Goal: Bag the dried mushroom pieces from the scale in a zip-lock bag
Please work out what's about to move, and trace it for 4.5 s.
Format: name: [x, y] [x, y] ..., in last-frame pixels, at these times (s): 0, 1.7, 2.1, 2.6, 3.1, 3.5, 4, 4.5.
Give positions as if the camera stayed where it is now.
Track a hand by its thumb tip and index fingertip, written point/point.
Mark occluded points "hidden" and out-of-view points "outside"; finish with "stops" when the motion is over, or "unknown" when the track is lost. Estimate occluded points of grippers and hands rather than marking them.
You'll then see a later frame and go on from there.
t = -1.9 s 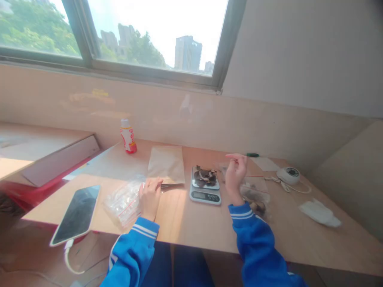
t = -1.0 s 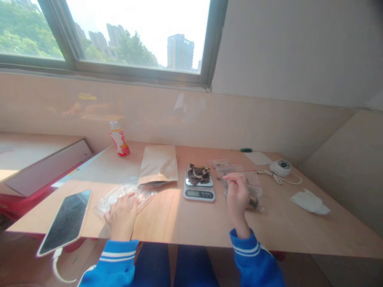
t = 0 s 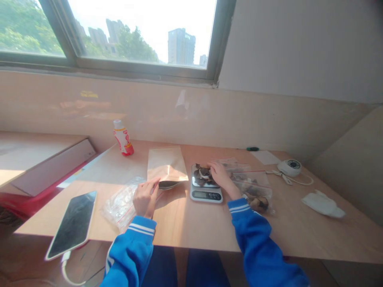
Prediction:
small dried mushroom piece: hidden hidden [171, 206] [219, 187] [217, 181] [214, 172] [209, 160] [228, 211]
left hand: [157, 183]/[159, 177] [157, 188]/[159, 185] [154, 188]/[156, 183] [154, 188]/[156, 184] [155, 188]/[156, 184] [154, 189]/[157, 185] [155, 188]/[157, 184] [154, 186]/[157, 181]
right hand: [212, 167]/[206, 165] [157, 191]/[156, 187] [172, 213]/[168, 200] [220, 191]/[220, 185] [217, 182]/[216, 178] [197, 164]/[197, 161] [207, 162]/[206, 157] [226, 211]/[222, 206]

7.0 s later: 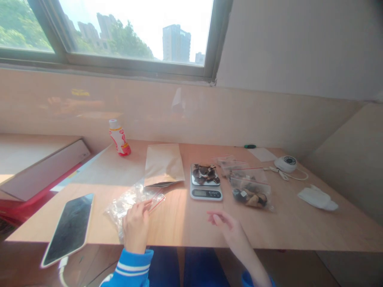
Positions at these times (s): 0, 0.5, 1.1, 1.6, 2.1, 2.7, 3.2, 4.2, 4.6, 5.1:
clear zip-lock bag with red seal: [144, 199] [153, 202] [189, 214] [196, 204] [185, 181] [181, 192] [182, 191] [181, 193] [180, 194] [184, 190]
left hand: [146, 208]/[151, 203] [152, 213]/[154, 208] [186, 231]/[192, 217] [173, 211]/[180, 206] [180, 189]/[181, 187] [170, 192]/[172, 194] [171, 191]/[172, 192] [172, 192]/[174, 195] [173, 190]/[175, 192] [171, 189]/[174, 187]
right hand: [214, 215]/[208, 214] [190, 235]/[182, 230] [194, 221]/[186, 223] [212, 211]/[209, 209] [212, 180]/[209, 172] [215, 176]/[210, 175] [214, 169]/[213, 168] [186, 184]/[184, 184] [181, 190]/[179, 190] [196, 176]/[195, 168]

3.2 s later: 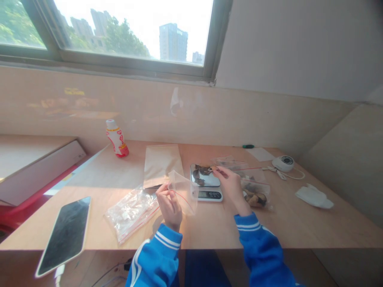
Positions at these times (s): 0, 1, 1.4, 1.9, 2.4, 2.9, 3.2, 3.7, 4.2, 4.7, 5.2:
clear zip-lock bag with red seal: [183, 193] [181, 195] [181, 195] [184, 192] [183, 193] [183, 192] [181, 195] [181, 195] [183, 196] [182, 197] [177, 200]
pile of dried mushroom pieces: [203, 171] [203, 171] [203, 171] [200, 173] [202, 172] [204, 170] [205, 169] [200, 168] [201, 168] [199, 173] [179, 201]
left hand: [171, 193]/[173, 194] [172, 194]/[174, 197] [173, 192]/[175, 194] [172, 191]/[174, 189] [172, 191]/[174, 189] [173, 190]/[175, 189] [172, 191]/[173, 188] [172, 190]/[174, 189] [171, 190]/[173, 189] [170, 191]/[173, 189] [165, 190]/[168, 188]
right hand: [214, 170]/[213, 168] [187, 186]/[184, 186] [182, 192]/[180, 192] [196, 177]/[195, 168] [198, 175]/[197, 175] [203, 166]/[202, 169] [181, 184]/[181, 186] [194, 168]/[195, 162] [199, 166]/[197, 167] [204, 169]/[201, 168] [184, 186]/[182, 190]

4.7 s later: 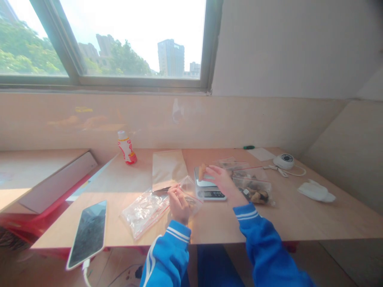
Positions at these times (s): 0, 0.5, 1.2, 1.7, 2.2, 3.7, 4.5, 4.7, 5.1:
clear zip-lock bag with red seal: [189, 196] [184, 199] [185, 199] [184, 201] [184, 200] [202, 200] [205, 201] [206, 202] [208, 204]
pile of dried mushroom pieces: [202, 172] [186, 198] [186, 202] [185, 204] [185, 201] [202, 204] [204, 206] [205, 207] [207, 208]
left hand: [177, 191]/[179, 189] [173, 190]/[175, 188] [171, 192]/[174, 190] [170, 191]/[172, 191] [164, 198]/[170, 195] [186, 189]/[186, 190] [189, 190]/[188, 193] stops
right hand: [206, 169]/[204, 169] [189, 185]/[188, 189] [213, 172]/[210, 170] [196, 181]/[191, 178] [185, 209]/[188, 186] [220, 191]/[216, 190] [226, 191]/[223, 190] stops

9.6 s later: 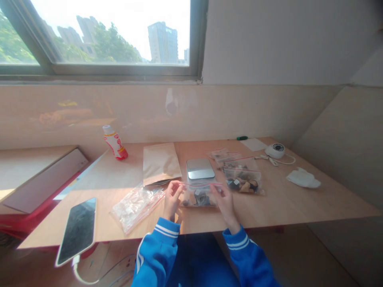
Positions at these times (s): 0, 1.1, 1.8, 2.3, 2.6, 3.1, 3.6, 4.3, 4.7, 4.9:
left hand: [182, 185]/[181, 184] [186, 188]/[185, 187] [187, 187]/[186, 187] [188, 189]/[187, 188] [188, 188]/[186, 189] [188, 188]/[186, 189] [188, 191]/[191, 190] [190, 190]/[189, 190] stops
right hand: [211, 185]/[210, 185] [213, 186]/[211, 185] [211, 187]/[211, 180] [208, 188]/[207, 187] [209, 189]/[208, 187] [209, 188]/[209, 188] [205, 191]/[203, 191] [205, 189]/[204, 190] [205, 189]/[204, 190] [205, 190]/[203, 186]

